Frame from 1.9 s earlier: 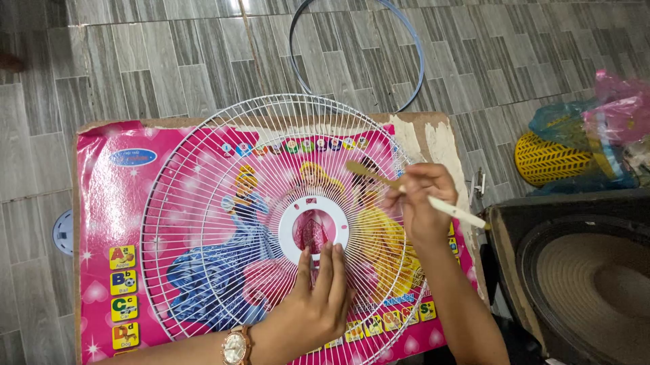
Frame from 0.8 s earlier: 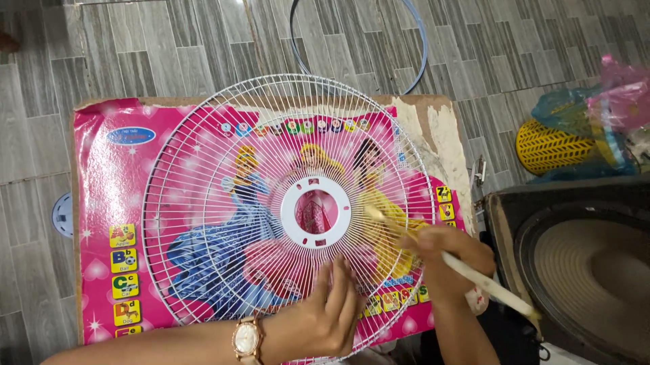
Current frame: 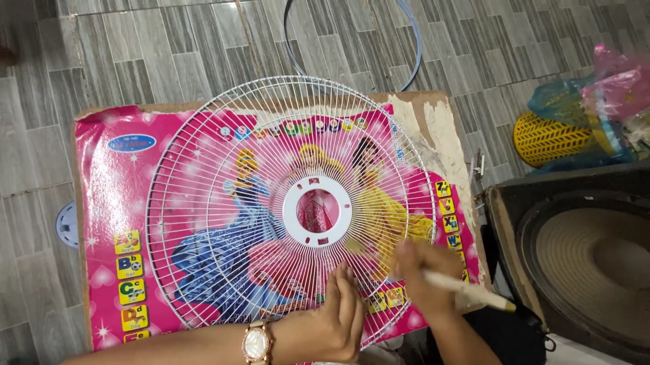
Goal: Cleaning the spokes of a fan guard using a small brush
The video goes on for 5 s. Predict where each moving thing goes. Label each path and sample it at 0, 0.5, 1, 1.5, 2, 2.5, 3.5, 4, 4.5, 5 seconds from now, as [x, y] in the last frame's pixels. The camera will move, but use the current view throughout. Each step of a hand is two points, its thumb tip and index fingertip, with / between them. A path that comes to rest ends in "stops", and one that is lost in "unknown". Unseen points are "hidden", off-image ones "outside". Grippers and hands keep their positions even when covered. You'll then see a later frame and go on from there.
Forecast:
white wire fan guard: [311, 211] [316, 206] [314, 208] [315, 209] [313, 204] [303, 211] [310, 220] [283, 205] [290, 214] [288, 215]
small white-handled brush: [429, 277] [407, 260] [472, 224] [477, 227] [506, 211] [479, 246] [572, 310] [492, 297] [481, 258] [486, 240]
left hand: [351, 295]/[351, 278] [346, 303]/[354, 293] [343, 304]/[351, 291] [347, 305]/[352, 294] [346, 305]/[355, 295] [358, 339]/[349, 330] outside/[332, 364] [288, 363]/[296, 358] [327, 322]/[320, 318] [309, 328]/[324, 321]
right hand: [400, 249]/[404, 275] [392, 258]/[379, 267] [456, 208]/[416, 233] [459, 212]/[434, 229] [490, 199]/[479, 207] [428, 258]/[417, 268] [584, 301]/[558, 290] [468, 291]/[474, 295] [450, 251]/[443, 258] [461, 247]/[444, 259]

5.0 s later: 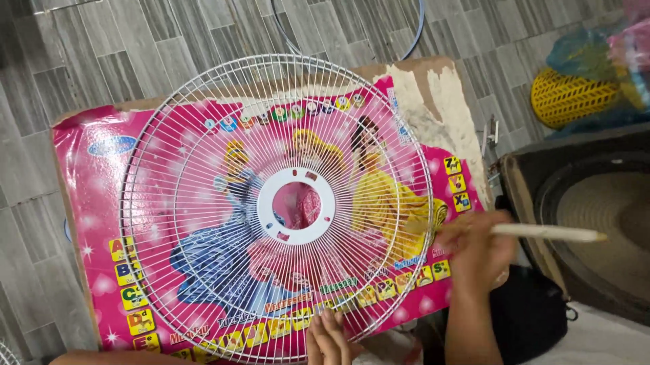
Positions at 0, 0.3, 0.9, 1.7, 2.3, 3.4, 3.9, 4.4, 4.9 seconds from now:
white wire fan guard: [290, 206] [295, 207] [293, 209] [297, 208] [303, 206] [285, 211] [284, 209] [292, 217] [313, 217]
small white-handled brush: [504, 230] [501, 229] [493, 227] [463, 228] [448, 226] [419, 260] [477, 221] [515, 227] [511, 230]
left hand: [320, 319]/[334, 313] [333, 323]/[338, 317] [324, 325]/[335, 321] [330, 320]/[335, 319] [330, 322]/[337, 317] [318, 322]/[334, 320] [316, 324]/[331, 321] [352, 284]/[317, 221] [356, 296]/[334, 235]
right hand: [475, 238]/[456, 250] [461, 236]/[445, 246] [454, 226]/[444, 239] [432, 230]/[419, 236] [423, 231]/[407, 231] [409, 251]/[417, 256] [452, 232]/[458, 235] [524, 216]/[498, 212] [521, 219]/[499, 219]

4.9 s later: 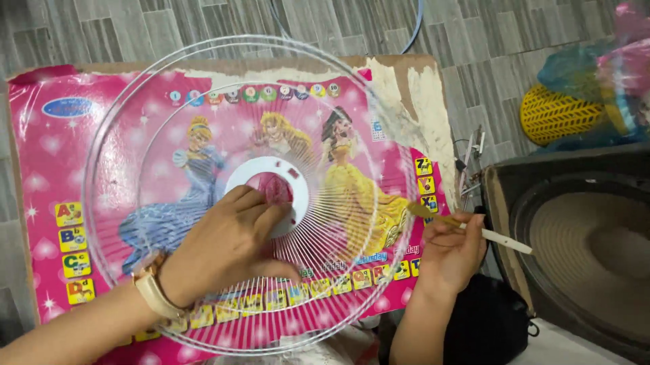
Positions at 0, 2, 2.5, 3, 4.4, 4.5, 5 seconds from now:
white wire fan guard: [262, 196] hidden hidden [298, 235] [280, 208] stops
small white-handled brush: [471, 230] hidden hidden [393, 347] [304, 350] [290, 352] [379, 312]

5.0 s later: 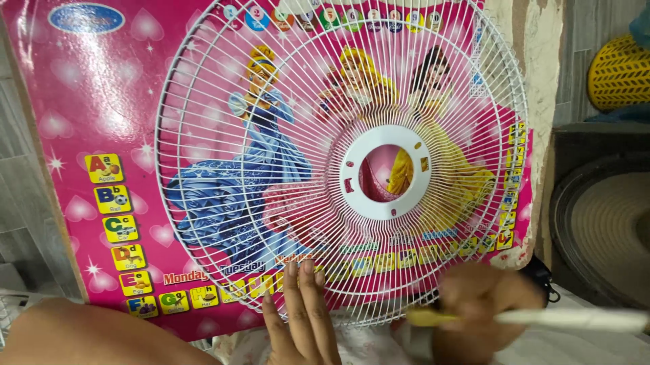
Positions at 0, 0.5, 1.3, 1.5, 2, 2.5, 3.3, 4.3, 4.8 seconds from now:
small white-handled brush: [523, 318] [432, 248] [428, 250] [417, 247] [390, 241] [424, 203] [417, 223] [418, 189] [419, 177]
left hand: [312, 290]/[313, 269] [311, 296]/[309, 279] [310, 296]/[306, 279] [309, 298]/[305, 278] [309, 292]/[299, 285] [300, 294]/[297, 282] [326, 293]/[320, 291] [306, 292]/[349, 278] [310, 293]/[345, 277]
right hand: [441, 311]/[477, 313] [354, 277]/[402, 270] [353, 270]/[396, 273] [350, 272]/[389, 275] [332, 277]/[373, 272] [364, 253]/[401, 248] [356, 267]/[399, 256] [359, 227]/[394, 227] [362, 217]/[399, 210]

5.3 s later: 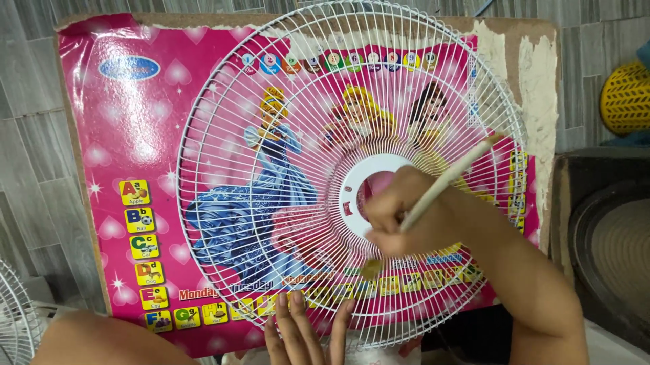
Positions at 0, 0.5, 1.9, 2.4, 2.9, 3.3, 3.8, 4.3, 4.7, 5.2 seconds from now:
small white-handled brush: [428, 200] [439, 188] [398, 252] [405, 258] [417, 255] [409, 221] [419, 207] [428, 188] [431, 189] [387, 264]
left hand: [310, 311]/[350, 295] [314, 309]/[351, 294] [323, 312]/[343, 292] [325, 311]/[345, 294] [330, 317]/[365, 304] [331, 318]/[362, 303] [333, 319]/[363, 306] [325, 321]/[362, 306] [327, 319]/[362, 308] [333, 322]/[362, 306]
right hand: [375, 243]/[410, 235] [378, 235]/[413, 228] [328, 279]/[359, 274] [339, 278]/[371, 275] [353, 274]/[384, 273] [347, 254]/[380, 251] [356, 240]/[385, 242] [366, 224]/[397, 228] [366, 224]/[396, 229] [331, 284]/[368, 285]

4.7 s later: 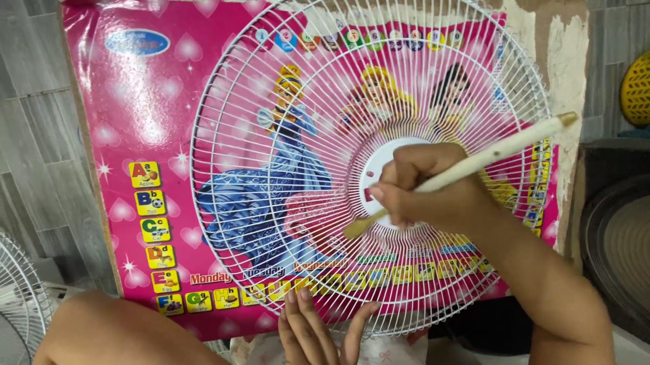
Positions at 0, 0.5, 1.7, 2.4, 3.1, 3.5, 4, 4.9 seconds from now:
white wire fan guard: [393, 176] [397, 174] [392, 172] [400, 179] [409, 177] [423, 189] [420, 185] [422, 181]
small white-handled brush: [455, 173] [405, 250] [448, 252] [560, 239] [459, 292] [541, 306] [431, 227] [430, 240]
left hand: [337, 304]/[373, 295] [343, 308]/[373, 293] [336, 302]/[342, 298] [365, 338]/[347, 249] [317, 302]/[361, 203] [313, 271]/[341, 222] [377, 305]/[343, 285] [389, 311]/[340, 286]
right hand: [384, 209]/[416, 215] [346, 270]/[385, 271] [393, 285]/[429, 283] [492, 246]/[496, 229] [424, 266]/[426, 245] [495, 294]/[473, 276] [365, 229]/[399, 241] [372, 246]/[407, 248]

